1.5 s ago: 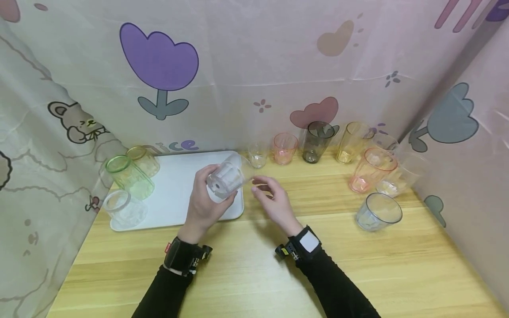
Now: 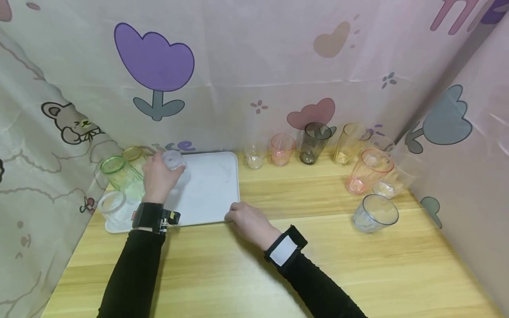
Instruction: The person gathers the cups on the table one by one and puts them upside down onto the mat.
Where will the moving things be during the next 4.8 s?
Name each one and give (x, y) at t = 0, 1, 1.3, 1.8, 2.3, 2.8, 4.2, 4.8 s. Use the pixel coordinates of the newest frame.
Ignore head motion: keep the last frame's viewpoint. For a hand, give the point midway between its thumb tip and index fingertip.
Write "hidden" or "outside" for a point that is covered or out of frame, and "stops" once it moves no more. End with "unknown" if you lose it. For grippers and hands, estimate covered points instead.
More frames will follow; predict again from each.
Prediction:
clear faceted cup: (176, 167) (168, 161) (168, 160) (168, 160) (163, 159) stops
left hand: (173, 159) (163, 154) (161, 155) (160, 153) (168, 150) (212, 172) (242, 209) (242, 209)
right hand: (231, 224) (231, 227) (231, 227) (230, 228) (226, 210) (251, 160) (262, 151) (261, 152)

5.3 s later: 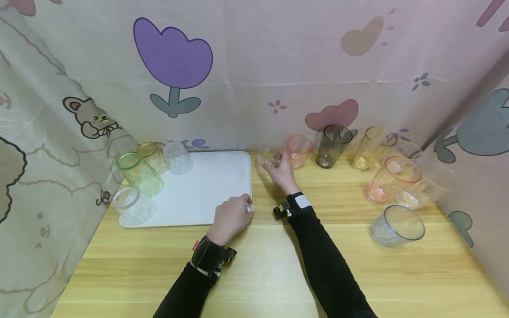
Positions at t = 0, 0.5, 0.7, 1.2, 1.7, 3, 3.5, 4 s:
small clear glass: (269, 158) (264, 160) (259, 160) (249, 164) (243, 172) (201, 166) (177, 171) (173, 175)
left hand: (254, 212) (254, 211) (253, 198) (244, 177) (247, 177) (201, 163) (178, 167) (171, 169)
right hand: (273, 157) (275, 154) (273, 152) (259, 158) (253, 163) (251, 185) (253, 191) (253, 193)

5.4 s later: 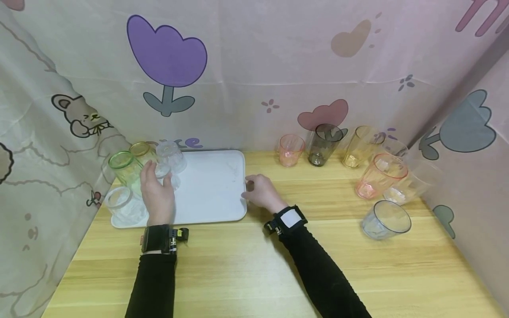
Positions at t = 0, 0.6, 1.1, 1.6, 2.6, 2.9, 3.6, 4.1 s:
left hand: (161, 168) (196, 162) (243, 184) (249, 201) (249, 203) (249, 203) (250, 204) (250, 198)
right hand: (246, 187) (264, 153) (301, 141) (303, 148) (300, 149) (299, 149) (296, 152) (290, 147)

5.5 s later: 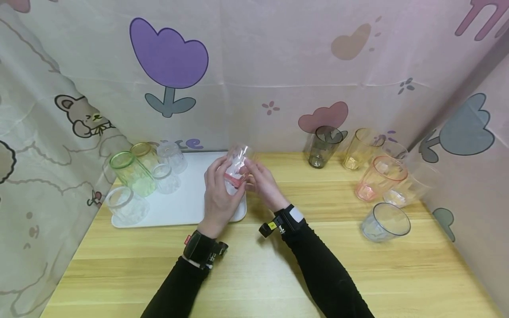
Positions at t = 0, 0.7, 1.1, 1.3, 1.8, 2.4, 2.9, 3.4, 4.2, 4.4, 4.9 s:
small pink glass: (238, 167) (215, 160) (195, 161) (189, 163) (173, 170) (166, 190) (167, 197) (166, 200) stops
left hand: (240, 172) (212, 161) (192, 159) (185, 158) (172, 163) (166, 181) (166, 188) (165, 192) (169, 178) (178, 170) (221, 177)
right hand: (247, 161) (246, 170) (247, 183) (247, 187) (246, 192) (247, 192) (247, 193) (246, 192) (246, 177) (254, 163) (305, 136)

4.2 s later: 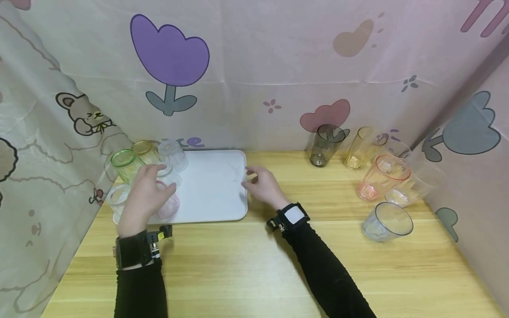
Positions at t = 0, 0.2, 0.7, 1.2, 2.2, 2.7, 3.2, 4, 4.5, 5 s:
dark gray transparent cup: (325, 145) (325, 145) (325, 145) (325, 145) (327, 144) (316, 147) (308, 140) (272, 144) (249, 158) (243, 164)
left hand: (170, 176) (178, 168) (222, 176) (251, 203) (251, 208) (251, 208) (252, 209) (245, 176) (241, 171) (239, 172)
right hand: (247, 176) (255, 162) (307, 134) (342, 138) (336, 144) (326, 143) (322, 137) (286, 140) (264, 152) (254, 155)

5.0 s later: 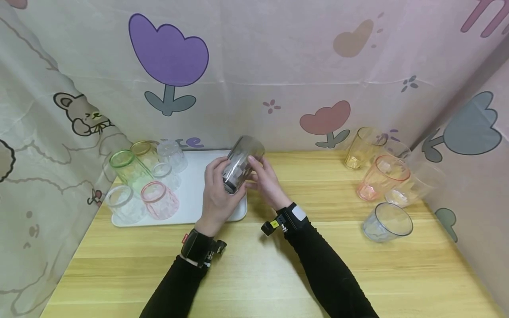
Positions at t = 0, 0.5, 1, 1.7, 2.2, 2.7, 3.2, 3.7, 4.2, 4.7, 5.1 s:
dark gray transparent cup: (242, 164) (228, 159) (212, 153) (204, 148) (199, 148) (197, 149) stops
left hand: (239, 173) (226, 166) (210, 149) (200, 133) (194, 133) (191, 134) (191, 135) (219, 152) (248, 199) (248, 226) (245, 222)
right hand: (253, 155) (256, 157) (247, 179) (248, 188) (248, 188) (248, 188) (251, 174) (285, 150) (330, 161) (374, 184) (405, 214)

